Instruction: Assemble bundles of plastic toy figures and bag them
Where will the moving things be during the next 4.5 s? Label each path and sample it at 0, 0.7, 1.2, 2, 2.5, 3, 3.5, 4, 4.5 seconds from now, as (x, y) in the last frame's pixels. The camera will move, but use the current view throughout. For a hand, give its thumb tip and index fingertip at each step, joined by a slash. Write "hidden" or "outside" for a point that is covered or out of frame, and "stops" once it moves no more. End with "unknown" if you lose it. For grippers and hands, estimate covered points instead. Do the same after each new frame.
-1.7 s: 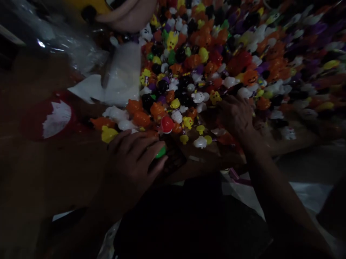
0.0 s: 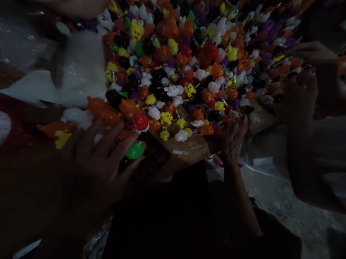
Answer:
bundle of toy figures in black grid holder: (111, 129) (109, 132) (108, 134) (108, 134) (108, 134) (108, 134) (108, 130) (105, 132) (106, 125)
small white toy figure: (181, 135) (181, 135) (181, 135) (173, 140) (175, 152) (157, 135) hidden hidden hidden
small yellow toy figure: hidden hidden hidden (183, 135) (187, 147) (166, 133) hidden hidden hidden
left hand: (136, 156)/(137, 132) (137, 153)/(138, 132) (171, 181)/(180, 165) (172, 141)/(172, 132) (171, 151)/(175, 145) unknown
right hand: (234, 127)/(244, 111) (216, 122)/(221, 107) (188, 134)/(186, 131) (198, 124)/(199, 108) (193, 143)/(191, 142) (173, 134)/(171, 135) (146, 137)/(141, 132) (146, 135)/(139, 131) (147, 141)/(137, 134)

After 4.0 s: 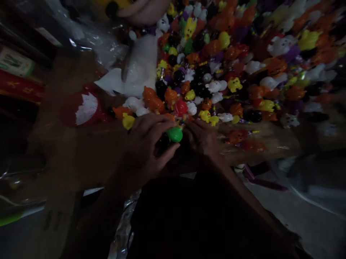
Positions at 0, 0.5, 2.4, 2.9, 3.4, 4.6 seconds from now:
orange pumpkin toy stick: (236, 137) (236, 137) (230, 105) (216, 98) (202, 103) (186, 116)
left hand: (175, 137)/(176, 122) (180, 134)/(183, 119) unknown
right hand: (184, 128)/(178, 123) (184, 134)/(176, 126) (216, 114)/(219, 119) (213, 119)/(211, 115) (193, 117)/(191, 118) (182, 125)/(181, 129)

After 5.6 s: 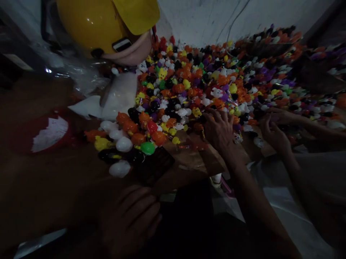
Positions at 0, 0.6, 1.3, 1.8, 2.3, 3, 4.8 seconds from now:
bundle of toy figures in black grid holder: (130, 140) (130, 140) (125, 135) (131, 133) (133, 130) (129, 133) (132, 141)
white ghost toy stick: hidden (203, 103) (157, 167) (168, 173) (161, 170) (151, 164) (134, 175)
left hand: (143, 209)/(158, 203) (144, 182)/(151, 170) (139, 176)/(141, 170) (134, 168)/(130, 167) (137, 169)/(134, 157) (140, 166)/(136, 156) (127, 154)/(128, 154)
right hand: (206, 124)/(202, 116) (188, 113)/(184, 109) (168, 171)/(162, 161) (181, 168)/(173, 160) unknown

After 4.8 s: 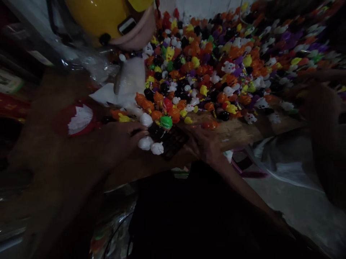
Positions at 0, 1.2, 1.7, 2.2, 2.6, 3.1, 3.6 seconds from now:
orange round-headed toy stick: (209, 124) (184, 129) (176, 136) (173, 132) (172, 136) (174, 139) hidden
left hand: (147, 131)/(147, 131) (163, 147)/(164, 130) (152, 149)/(161, 132) (155, 155)/(148, 129) (161, 151)/(156, 145) (159, 150)/(162, 151) (175, 147)/(172, 128)
right hand: (191, 136)/(182, 128) (191, 139)/(189, 134) (176, 139)/(175, 140) (166, 140)/(165, 140) (167, 142)/(165, 142) (169, 145)/(169, 149) unknown

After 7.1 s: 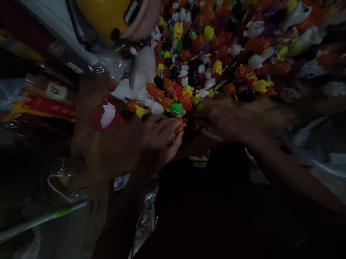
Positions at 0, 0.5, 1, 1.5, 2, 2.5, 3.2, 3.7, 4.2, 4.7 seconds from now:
white and orange toy stick: hidden hidden hidden hidden hidden (193, 119) (184, 115) hidden hidden hidden
left hand: (177, 130)/(181, 121) (175, 129)/(176, 112) (177, 122)/(178, 119) (176, 116)/(178, 114) (172, 116)/(179, 115) (172, 120)/(178, 118) (172, 117)/(175, 106) (182, 113)/(183, 106) (177, 111)/(183, 110) (177, 112)/(181, 113)
right hand: (194, 114)/(197, 115) (182, 125)/(177, 123) (177, 129)/(178, 128) (275, 74)/(272, 76) (266, 78)/(266, 75) (203, 117)/(201, 116) (182, 118)/(180, 114) (181, 119)/(180, 116) (182, 122)/(181, 120) (190, 119)/(188, 116)

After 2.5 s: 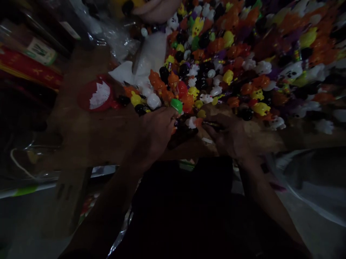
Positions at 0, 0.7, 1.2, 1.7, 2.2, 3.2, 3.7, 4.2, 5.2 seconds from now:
white and orange toy stick: (193, 123) (184, 116) hidden hidden hidden hidden hidden hidden hidden
left hand: (172, 119)/(177, 119) (173, 117)/(178, 106) (183, 114)/(186, 108) (178, 111)/(185, 112) (178, 112)/(182, 114) (176, 109)/(179, 114) (175, 109)/(181, 112) (176, 114)/(180, 112) (178, 112)/(181, 111)
right hand: (203, 124)/(201, 122) (181, 119)/(180, 115) (180, 120)/(180, 117) (180, 123)/(179, 120) (190, 122)/(188, 118) (214, 111)/(216, 113) (206, 129)/(204, 124) unknown

